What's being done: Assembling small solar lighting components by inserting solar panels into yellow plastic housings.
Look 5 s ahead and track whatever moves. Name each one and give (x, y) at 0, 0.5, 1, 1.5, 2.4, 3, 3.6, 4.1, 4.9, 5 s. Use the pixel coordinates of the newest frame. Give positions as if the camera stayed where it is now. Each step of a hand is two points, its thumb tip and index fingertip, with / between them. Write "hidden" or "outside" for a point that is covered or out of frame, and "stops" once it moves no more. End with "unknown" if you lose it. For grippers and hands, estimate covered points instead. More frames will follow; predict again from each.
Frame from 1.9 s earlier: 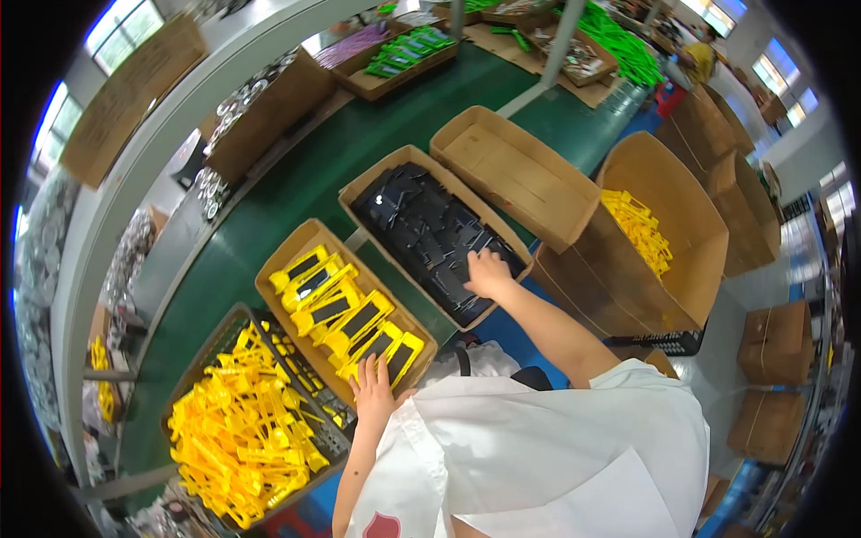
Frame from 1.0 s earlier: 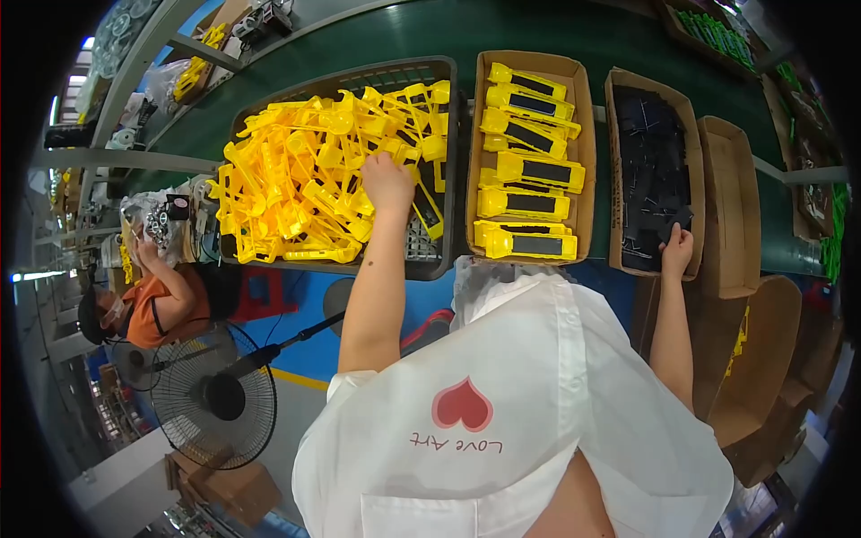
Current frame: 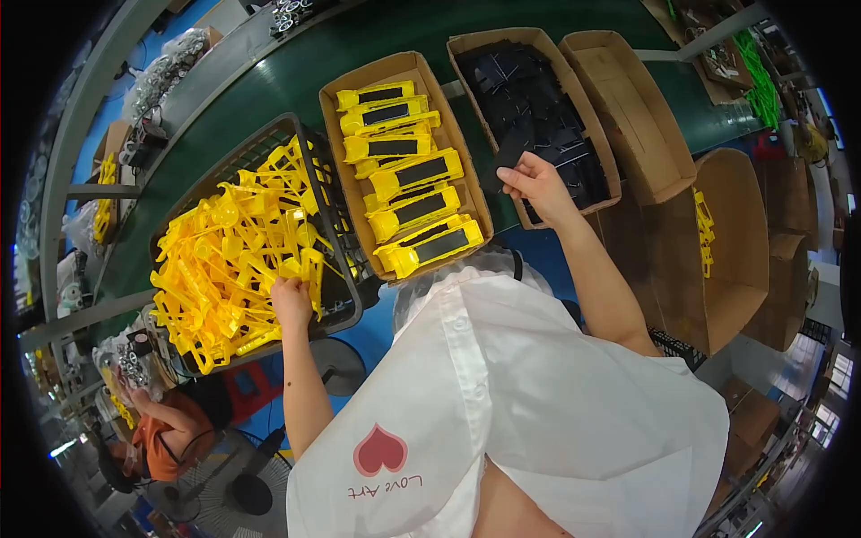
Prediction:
yellow plastic housing: (309, 273) (318, 215) (431, 236) (429, 228) (440, 221) (389, 203) (436, 223) (419, 221) stops
black solar panel: (514, 147) (466, 193) (459, 220) (446, 217) (458, 211) (391, 188) (450, 218) (430, 217) stops
yellow plastic housing: hidden hidden hidden hidden hidden hidden hidden hidden (281, 272) (304, 250)
left hand: (302, 283)/(296, 284) (313, 230)/(319, 216) (408, 239)/(411, 230) (402, 241)/(407, 235) (452, 218)/(431, 224) (380, 178)/(399, 201) (445, 236)/(435, 203) (294, 253)/(276, 255) (283, 305)/(288, 297) (309, 291)/(323, 277)
right hand: (502, 170)/(499, 165) (476, 203)/(480, 200) (468, 215)/(475, 215) (456, 213)/(488, 191) (443, 229)/(472, 196) (497, 216)/(509, 214) (549, 192)/(554, 159) (537, 189)/(547, 164) (563, 167)/(567, 155) (561, 159)/(566, 151)

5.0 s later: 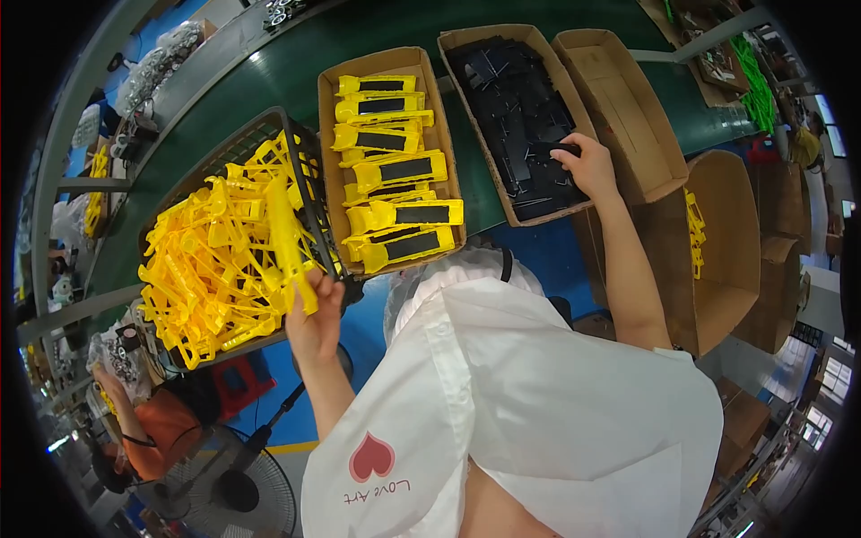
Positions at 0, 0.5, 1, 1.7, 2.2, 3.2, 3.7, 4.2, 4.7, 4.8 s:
yellow plastic housing: (288, 243) (409, 170) (398, 235) (413, 216) (395, 187) (403, 181) stops
black solar panel: (553, 151) (451, 199) (420, 226) (417, 216) (398, 189) (408, 179) stops
yellow plastic housing: hidden (298, 248) (298, 248) (298, 248) (298, 248) (298, 248) (299, 244) (321, 199) (363, 195) (383, 195)
black solar panel: hidden hidden hidden hidden hidden hidden (513, 148) (483, 159) (484, 175) (481, 178)
left hand: (293, 284)/(307, 270) (387, 210)/(404, 200) (388, 234)/(392, 230) (422, 233)/(398, 238) (394, 191)/(380, 164) (416, 264)/(403, 264) (306, 260)/(293, 262) (316, 226)/(329, 217) (365, 235)/(381, 256) (386, 230)/(403, 240)
right hand: (553, 157)/(558, 149) (466, 192)/(468, 196) (454, 214)/(464, 218) (442, 214)/(462, 199) (447, 230)/(449, 193) (522, 164)/(539, 157) (501, 163)/(501, 159) (474, 173)/(476, 158) (498, 163)/(498, 162) (501, 169)/(500, 168)

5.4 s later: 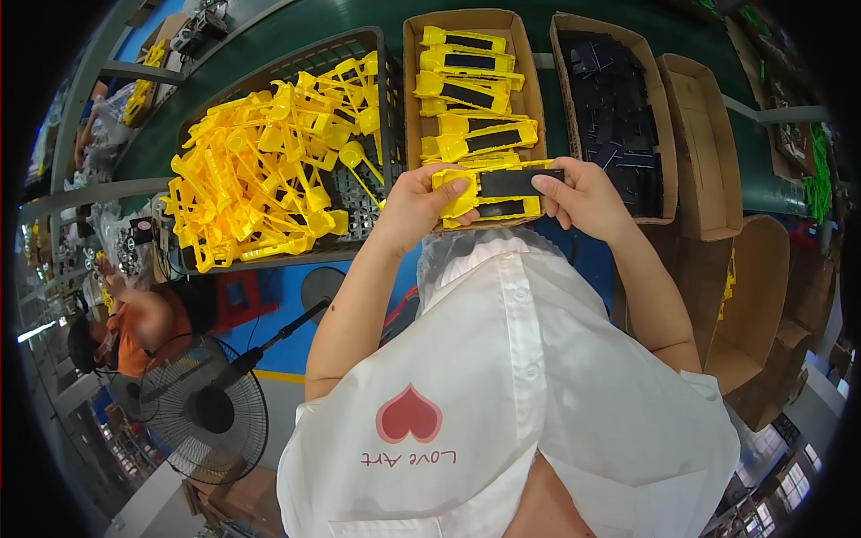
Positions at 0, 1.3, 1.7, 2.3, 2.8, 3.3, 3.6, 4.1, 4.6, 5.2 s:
black solar panel: (492, 140) (492, 140) (477, 145) (471, 138) stops
yellow plastic housing: (492, 187) (464, 98) (467, 105) stops
black solar panel: (521, 182) hidden (471, 104) stops
yellow plastic housing: (363, 176) (363, 176) (363, 176) (353, 173) (347, 171) (325, 161) (332, 153) (511, 129) (516, 145) (495, 183)
black solar panel: hidden hidden hidden hidden hidden (593, 164) (552, 165) (513, 174) (521, 170) (514, 182)
left hand: (466, 180)/(472, 179) (498, 132)/(490, 104) (468, 162)/(456, 125) (356, 150)/(346, 135) (335, 182)/(342, 150) (301, 188)/(283, 170) (318, 178)/(325, 181) (467, 175)/(480, 156) (477, 177)/(469, 139) (468, 180)/(471, 177)
right hand: (535, 183)/(540, 189) (527, 179)/(550, 160) (549, 177)/(557, 183) (621, 171)/(622, 179) (602, 181)/(608, 189) (589, 176)/(591, 179) (555, 179)/(561, 179) (527, 188)/(530, 186) (542, 179)/(540, 184) (535, 181)/(543, 190)

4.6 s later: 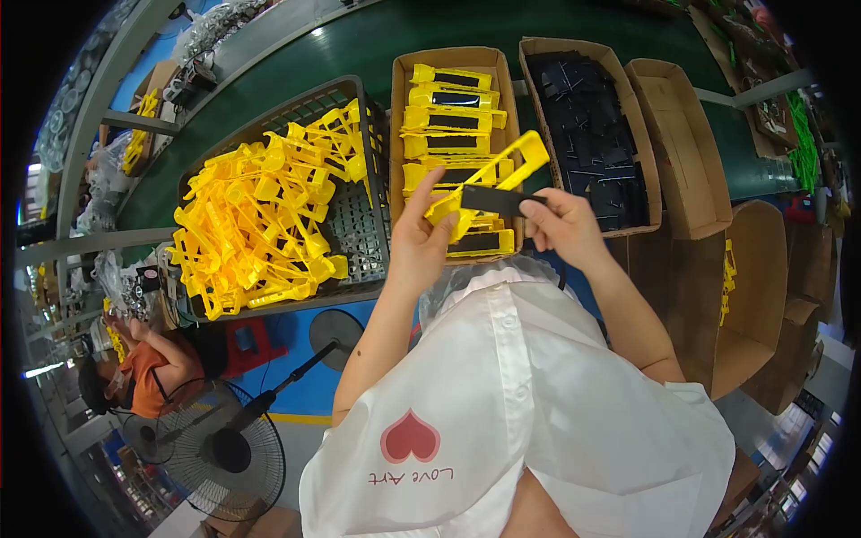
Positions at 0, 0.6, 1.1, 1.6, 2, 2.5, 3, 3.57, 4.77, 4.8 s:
yellow plastic housing: (490, 182) (480, 218) (471, 218) (489, 221) (482, 203) (470, 206) (502, 181) (476, 205) (472, 230) (473, 229)
black solar panel: (502, 202) (498, 213) (490, 211) (491, 221) (484, 202) (485, 193) (516, 192) (479, 201) (480, 225) (480, 224)
left hand: (460, 215)/(449, 179) (453, 217)/(457, 214) (446, 214)/(450, 209) (463, 229)/(455, 222) (478, 203)/(468, 223) (461, 199)/(499, 229) (447, 215)/(470, 207) (426, 211)/(434, 206) (443, 238)/(445, 232) (443, 238)/(445, 232)
right hand: (523, 208)/(522, 212) (516, 210)/(526, 217) (507, 207)/(517, 213) (507, 211)/(526, 211) (528, 194)/(526, 189) (511, 172)/(497, 181) (543, 166)/(527, 172) (565, 173)/(558, 178) (500, 218)/(521, 212) (502, 217)/(526, 205)

